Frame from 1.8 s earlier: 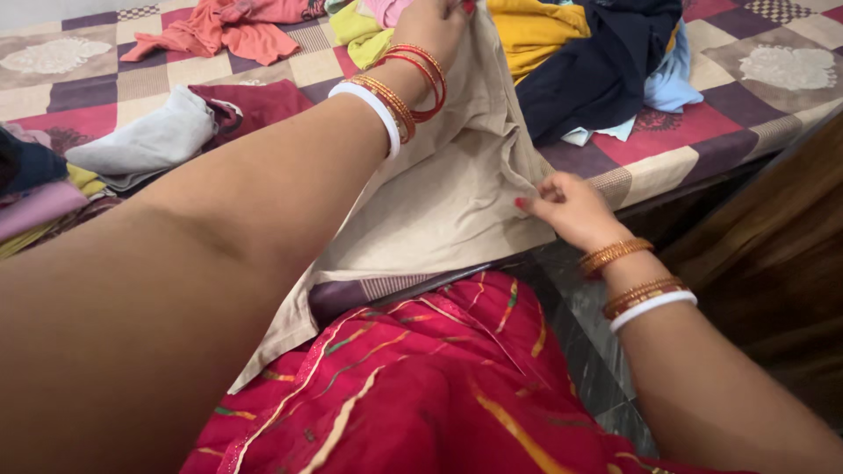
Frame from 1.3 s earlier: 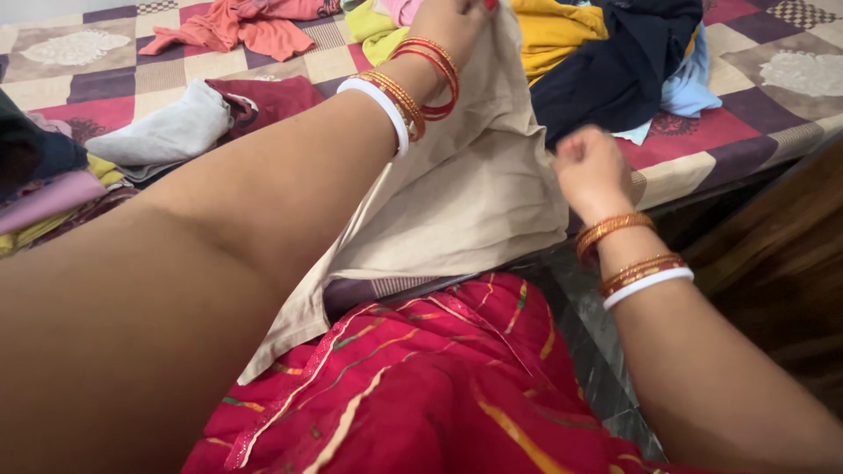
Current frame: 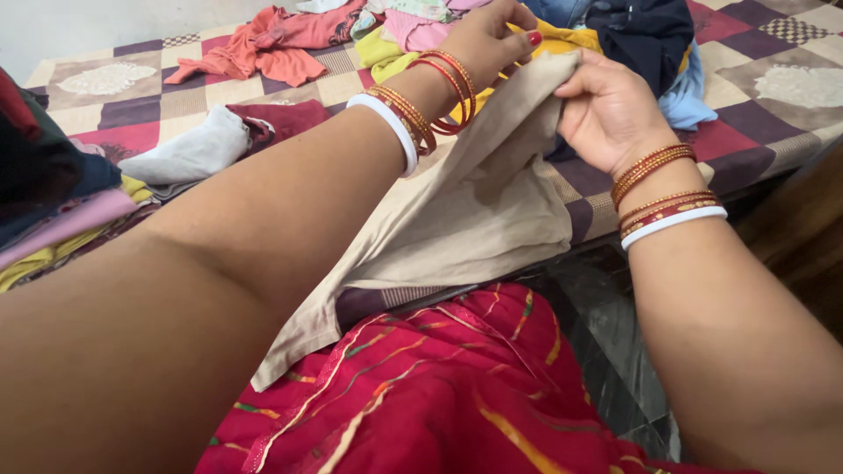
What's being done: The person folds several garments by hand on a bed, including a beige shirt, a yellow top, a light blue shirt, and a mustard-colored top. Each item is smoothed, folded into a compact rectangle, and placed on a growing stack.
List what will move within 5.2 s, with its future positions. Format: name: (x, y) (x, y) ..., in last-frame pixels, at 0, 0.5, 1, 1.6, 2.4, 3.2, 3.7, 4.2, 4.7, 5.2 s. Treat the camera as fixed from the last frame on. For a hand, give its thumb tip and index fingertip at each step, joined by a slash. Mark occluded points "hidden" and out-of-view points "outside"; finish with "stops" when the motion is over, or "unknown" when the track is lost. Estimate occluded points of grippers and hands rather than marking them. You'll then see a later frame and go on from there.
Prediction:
beige shirt: (454, 217) (458, 215) (458, 243) (399, 232) (396, 244) (400, 239) (395, 236) (380, 248) (386, 255) (372, 249)
left hand: (539, 37)/(529, 34) (504, 39)/(508, 26) (542, 139)/(544, 132) (505, 251)/(512, 224) (324, 316)/(321, 307) (227, 191)/(227, 189) (227, 202)/(197, 201) (300, 309)/(263, 271) (263, 356)/(261, 348) (288, 340)/(292, 345)
right hand: (566, 85)/(541, 45) (561, 86)/(562, 83) (497, 188)/(498, 167) (534, 198)/(545, 195) (536, 167)/(563, 171) (545, 161)/(566, 168) (536, 153)/(559, 150) (545, 220)/(589, 226) (561, 221)/(591, 213) (381, 251)/(386, 227)

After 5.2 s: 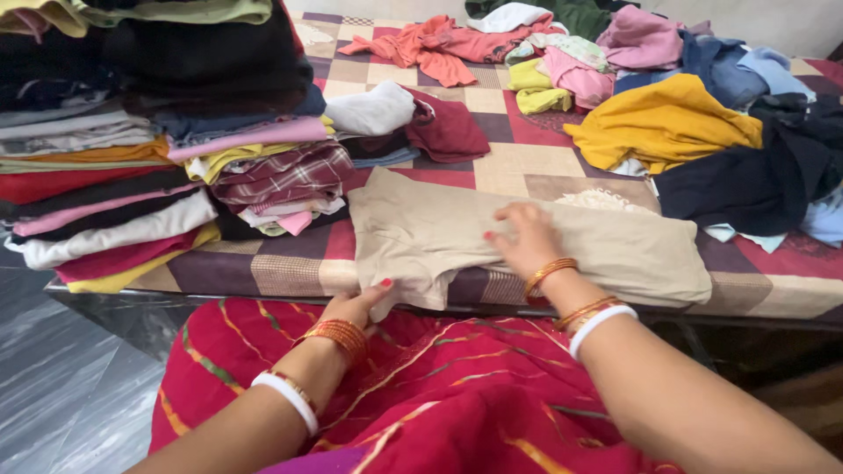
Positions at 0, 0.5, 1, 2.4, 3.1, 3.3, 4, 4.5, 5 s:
beige shirt: (481, 234) (490, 231) (511, 238) (523, 236) (553, 243) (575, 239) (577, 235) (581, 246) (577, 240)
left hand: (386, 286)/(380, 295) (373, 296)/(379, 293) (394, 197)/(404, 193) (386, 226)/(367, 223) (382, 243)/(367, 232) (371, 238)/(354, 223) (482, 271)/(482, 226) (476, 250)/(462, 233) (476, 236)/(460, 233)
right hand: (489, 239)/(498, 220) (482, 255)/(504, 215) (477, 257)/(492, 219) (432, 258)/(438, 225) (420, 212)/(430, 205) (506, 183)/(518, 180) (532, 256)/(549, 228) (488, 232)/(512, 208) (486, 223)/(506, 208)

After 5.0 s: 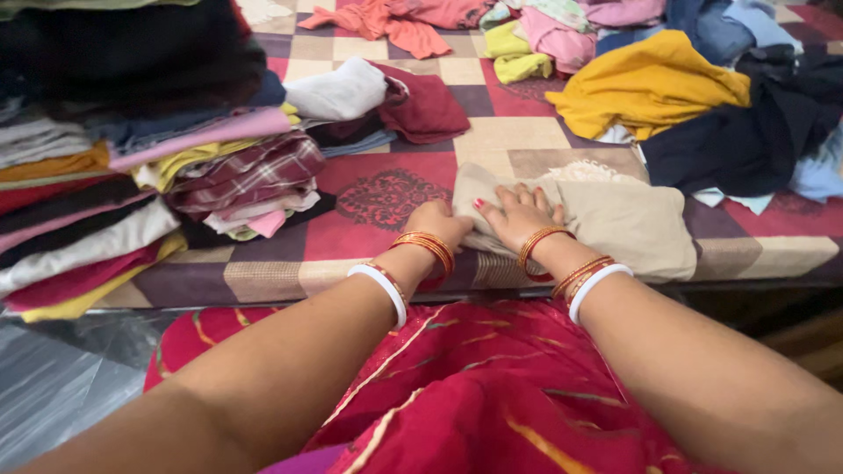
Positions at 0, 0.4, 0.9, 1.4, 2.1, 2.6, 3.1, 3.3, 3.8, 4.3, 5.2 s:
beige shirt: (577, 221) (465, 231) (453, 226) (492, 235) (480, 232) (486, 239) (468, 238) (426, 174) (329, 18) (343, 80) (356, 79)
left hand: (470, 223)/(453, 219) (387, 168)/(369, 166) (508, 284)/(507, 246) (482, 254)/(465, 197) (467, 302)/(452, 202) (467, 299)/(448, 198) (401, 275)/(395, 206) (374, 258)/(373, 213) (366, 259)/(362, 217) (363, 256)/(360, 215) (424, 227)/(424, 206)
right hand: (481, 208)/(501, 189) (419, 156)/(388, 182) (495, 194)/(485, 198) (528, 207)/(547, 183) (490, 203)/(512, 180) (505, 217)/(542, 192) (524, 181)/(502, 197) (489, 121)/(468, 126) outside (363, 95)/(357, 104) (583, 187)/(591, 176)

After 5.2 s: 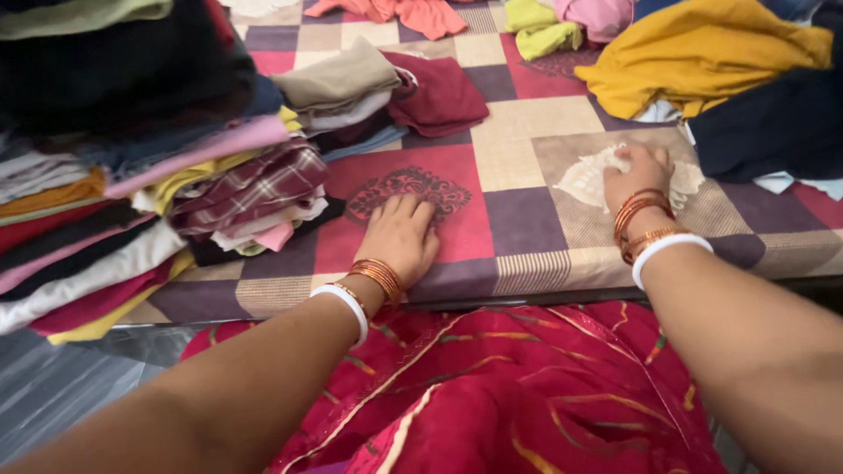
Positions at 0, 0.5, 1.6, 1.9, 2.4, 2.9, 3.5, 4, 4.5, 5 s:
yellow top: (698, 55) (648, 94) (610, 214) (425, 349) (167, 421) (278, 285) (236, 272) (468, 234) (520, 249) (513, 270)
left hand: (430, 235)/(429, 211) (430, 228)/(430, 210) (470, 329)/(450, 249) (266, 275)/(271, 251) outside (309, 320)/(261, 248) outside (90, 121)/(79, 109) (437, 325)/(397, 344) (424, 373)/(409, 379)
right hand: (611, 169)/(619, 156) (614, 123)/(634, 126) (429, 287)/(439, 299) (264, 347)/(284, 357) (185, 303)/(191, 243) (94, 43)/(39, 37) outside outside (644, 209)/(671, 208) (583, 264)/(583, 247)

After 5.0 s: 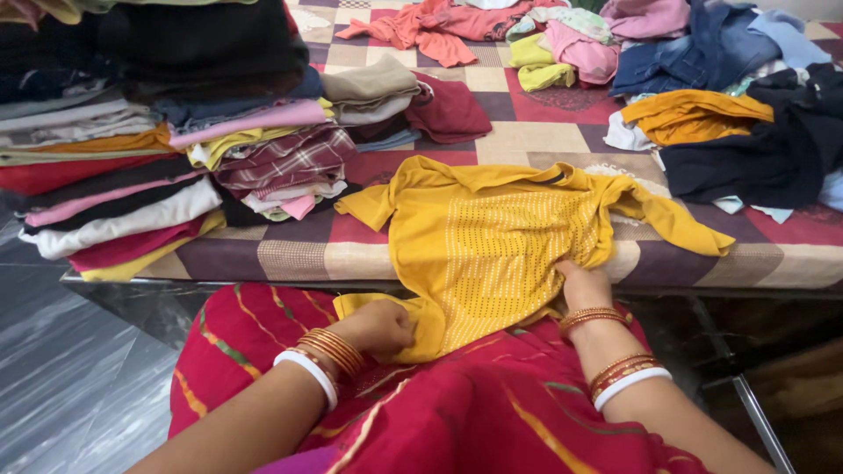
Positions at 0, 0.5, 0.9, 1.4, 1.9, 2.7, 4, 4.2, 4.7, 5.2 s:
yellow top: (501, 248) (483, 240) (477, 260) (464, 259) (426, 264) (385, 290) (447, 249) (451, 253) (456, 255) (449, 252)
left hand: (415, 340)/(400, 346) (366, 231)/(374, 234) (365, 317)/(354, 293) (237, 288)/(234, 289) (339, 265)/(340, 225) (313, 280)/(292, 204) (281, 247)/(282, 228) (314, 265)/(314, 233) (327, 268)/(332, 251) (267, 250)/(271, 242)
right hand: (555, 260)/(556, 250) (569, 225)/(560, 215) (536, 278)/(521, 269) (599, 218)/(572, 204) (461, 202)/(444, 194) (379, 218)/(376, 178) (349, 247)/(360, 251) (341, 260)/(354, 254) (330, 280)/(346, 284) (346, 265)/(330, 264)

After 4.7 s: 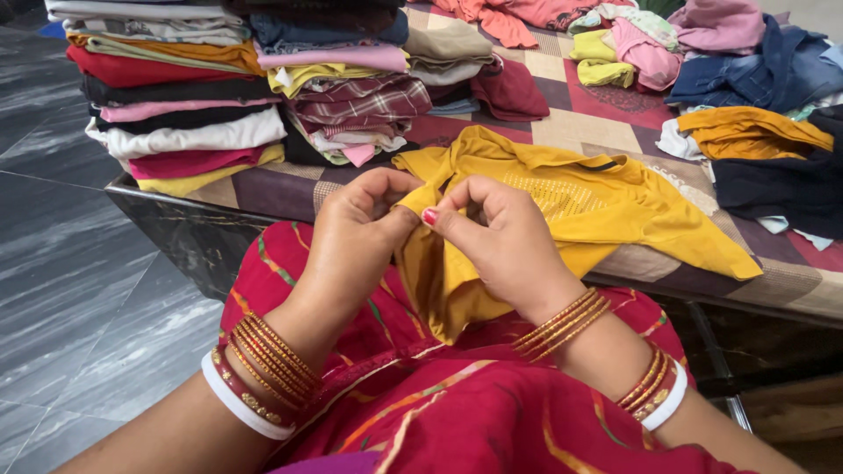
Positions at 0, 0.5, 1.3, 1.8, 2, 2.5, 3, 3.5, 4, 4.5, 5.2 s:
yellow top: (553, 211) (558, 203) (563, 208) (495, 219) (476, 228) (457, 239) (449, 214) (457, 205) (451, 204) (439, 203) (405, 206)
left hand: (418, 208)/(425, 192) (373, 178)/(383, 169) (390, 168)/(383, 151) (204, 207)/(204, 190) (227, 225)/(232, 208) (257, 249)/(263, 226) (233, 214)/(236, 192) (159, 192)/(159, 172) (165, 186)/(170, 167) (183, 209)/(185, 185) (156, 193)/(151, 163)
right hand: (429, 216)/(439, 224) (455, 201)/(438, 198) (457, 208)/(473, 200) (560, 211)/(565, 210) (521, 180)/(524, 176) (450, 180)/(451, 163) (522, 99)/(532, 87) (468, 249)/(476, 253) (566, 245)/(561, 243) (565, 82)/(570, 72) (473, 173)/(467, 158)

